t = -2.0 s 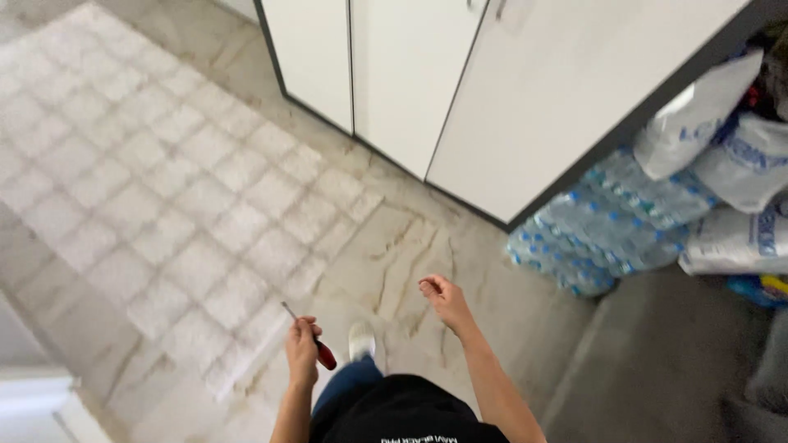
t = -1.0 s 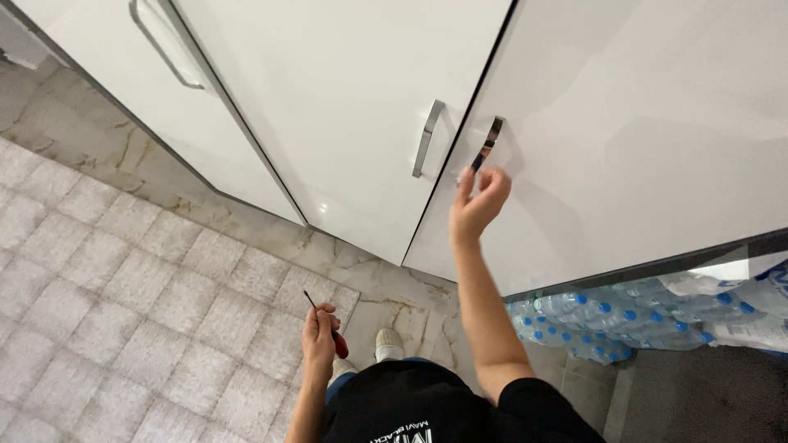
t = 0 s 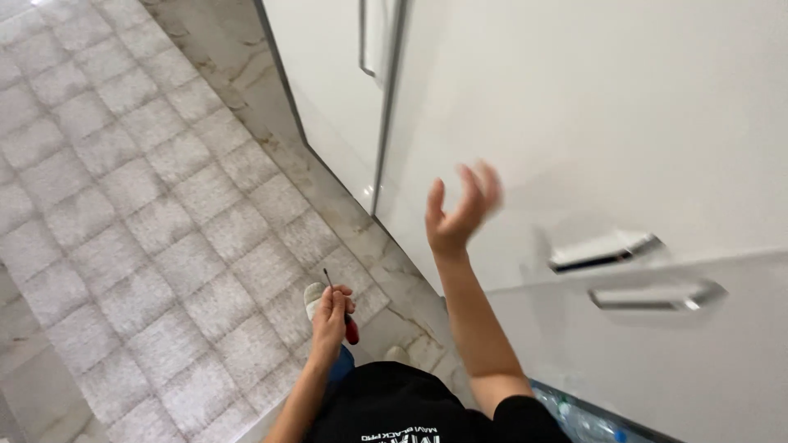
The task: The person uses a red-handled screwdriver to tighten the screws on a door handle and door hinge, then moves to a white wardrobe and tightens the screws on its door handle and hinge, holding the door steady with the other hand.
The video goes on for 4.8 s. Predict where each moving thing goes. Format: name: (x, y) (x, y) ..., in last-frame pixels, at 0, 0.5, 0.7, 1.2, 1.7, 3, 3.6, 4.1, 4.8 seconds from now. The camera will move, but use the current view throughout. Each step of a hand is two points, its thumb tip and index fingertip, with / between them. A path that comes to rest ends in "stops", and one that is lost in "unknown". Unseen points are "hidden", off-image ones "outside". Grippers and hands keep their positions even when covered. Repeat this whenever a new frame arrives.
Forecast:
red-handled screwdriver: (345, 317) (259, 229) (253, 209) (306, 138) (388, 143) (242, 94) (219, 131) (123, 94) (85, 51)
white wardrobe door with metal handle: (339, 86) outside outside outside outside (183, 8) (167, 11) outside outside
left hand: (333, 292)/(344, 293) (248, 205)/(262, 208) (248, 186)/(262, 190) (298, 115)/(311, 120) (364, 36)/(371, 38) (173, 76)/(153, 40) (174, 84)/(128, 63) (82, 77)/(88, 65) outside
right hand: (439, 176)/(465, 167) (358, 20)/(368, 20) (360, 22)/(366, 22) (312, 102)/(321, 94) (375, 142)/(378, 149) (244, 86)/(234, 104) (222, 107)/(213, 125) (127, 81)/(123, 101) (81, 75)/(85, 36)

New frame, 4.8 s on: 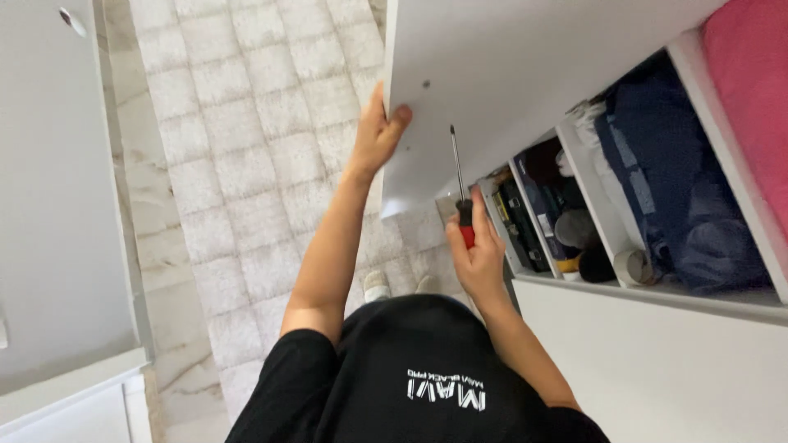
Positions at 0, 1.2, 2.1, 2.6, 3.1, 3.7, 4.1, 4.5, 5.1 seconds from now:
red-handled screwdriver: (464, 208) (424, 205) (419, 203) (423, 193) (426, 195) (418, 197) (416, 193) (423, 197) (450, 154)
white wardrobe door with metal handle: (499, 74) (489, 86) (495, 67) (492, 66) (498, 59) (493, 57) (491, 57) (502, 43) (512, 31)
left hand: (412, 114)/(406, 84) (404, 148)/(396, 128) (400, 138)/(397, 117) (389, 120)/(394, 109) (395, 120)/(395, 116) (392, 118)/(388, 119) (390, 116)/(390, 112) (392, 116)/(388, 97) (436, 82)/(386, 33)
right hand: (448, 229)/(471, 194) (418, 220)/(429, 197) (417, 216)/(424, 215) (424, 204)/(427, 199) (419, 214)/(438, 205) (419, 204)/(427, 203) (415, 202)/(420, 196) (426, 208)/(425, 210) (444, 176)/(459, 143)

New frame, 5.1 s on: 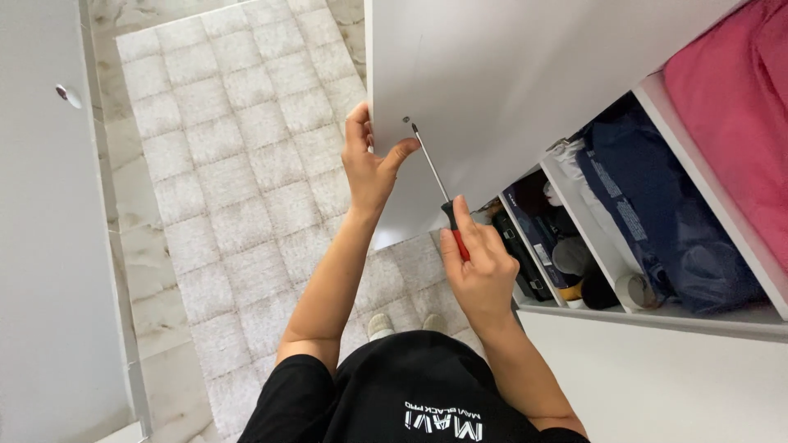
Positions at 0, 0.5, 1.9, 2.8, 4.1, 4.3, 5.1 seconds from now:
red-handled screwdriver: (448, 209) (445, 209) (462, 221) (521, 283) (488, 241) (482, 232) (479, 224)
white wardrobe door with metal handle: (492, 92) (500, 85) (504, 74) (559, 138) (500, 114) (502, 100) (509, 86)
left hand: (428, 143)/(377, 103) (424, 145)/(380, 110) (421, 167)/(417, 119) (441, 222)/(440, 167) (442, 172)/(417, 137) (435, 165)/(408, 136) (438, 161)/(414, 126)
right hand: (445, 230)/(456, 200) (443, 231)/(451, 200) (465, 239)/(481, 227) (506, 290)/(539, 290) (483, 289)/(513, 250) (485, 259)/(497, 235) (484, 255)/(502, 234)

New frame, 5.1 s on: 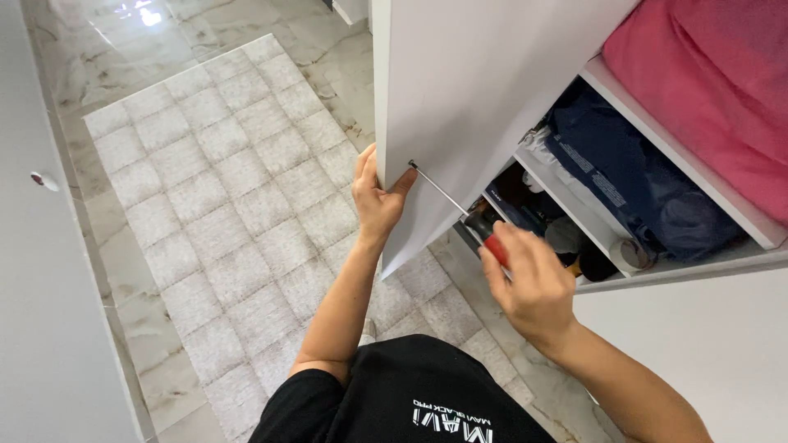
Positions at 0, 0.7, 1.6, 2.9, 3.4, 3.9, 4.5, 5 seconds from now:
white wardrobe door with metal handle: (470, 96) (467, 100) (464, 96) (481, 69) (472, 83) (473, 87) (475, 90) (469, 85)
left hand: (422, 173)/(394, 146) (419, 167)/(394, 142) (412, 158)/(387, 138) stops
right hand: (482, 247)/(494, 225) (472, 257)/(488, 226) (468, 236)/(479, 214) (493, 201)/(485, 220) (472, 233)/(480, 209) (483, 219)/(471, 217) (478, 235)/(486, 210) (475, 224)/(470, 207)

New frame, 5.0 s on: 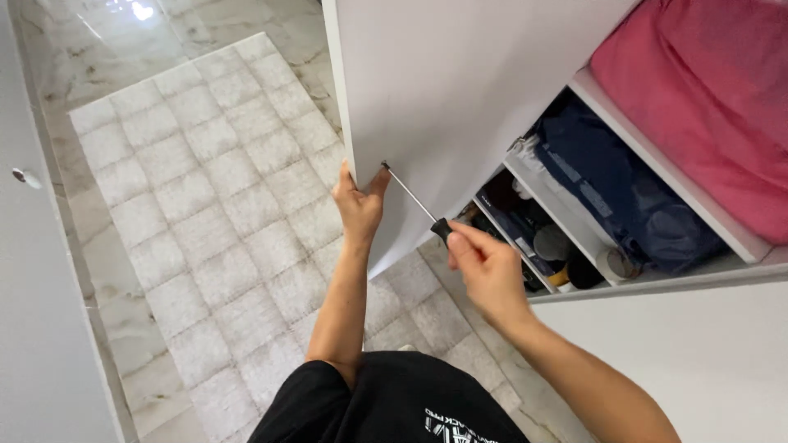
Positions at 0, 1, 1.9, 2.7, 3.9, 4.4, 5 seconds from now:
red-handled screwdriver: (441, 228) (406, 263) (427, 289) (399, 285) (401, 265) (409, 263) (398, 253)
white wardrobe door with metal handle: (449, 98) (493, 139) (509, 193) (429, 158) (413, 161) (417, 153) (418, 134)
left hand: (392, 170)/(370, 163) (384, 204)/(394, 189) (399, 222)/(411, 208) (381, 234)/(356, 188) (375, 222)/(362, 212) (364, 211)/(364, 194) (345, 194)/(354, 182)
right hand: (451, 240)/(448, 223) (379, 243)/(398, 254) (404, 260)/(417, 266) (390, 299)/(405, 271) (399, 279)/(398, 255) (408, 281)/(412, 261) (405, 257)/(401, 258)

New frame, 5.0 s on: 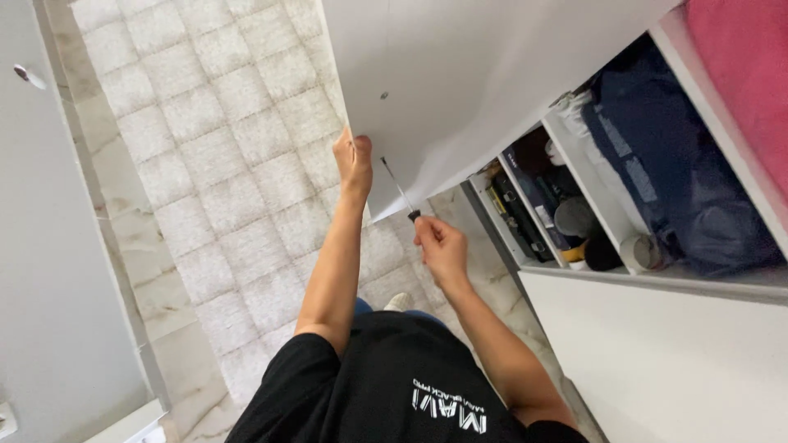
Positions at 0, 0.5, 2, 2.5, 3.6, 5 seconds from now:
red-handled screwdriver: (414, 215) (412, 213) (423, 181) (430, 184) (480, 266) (479, 267)
white wardrobe door with metal handle: (458, 76) (452, 80) (474, 45) (480, 43) (580, 136) (555, 153)
left hand: (362, 141)/(374, 127) (357, 133)/(367, 124) (404, 104)/(375, 72) (353, 100)/(376, 75) (440, 218)/(447, 200) (451, 231)/(449, 185)
right hand: (421, 221)/(417, 221) (411, 219)/(420, 221) (427, 199)/(435, 170) (433, 202)/(443, 164) (455, 264)/(463, 263) (460, 266)/(470, 262)

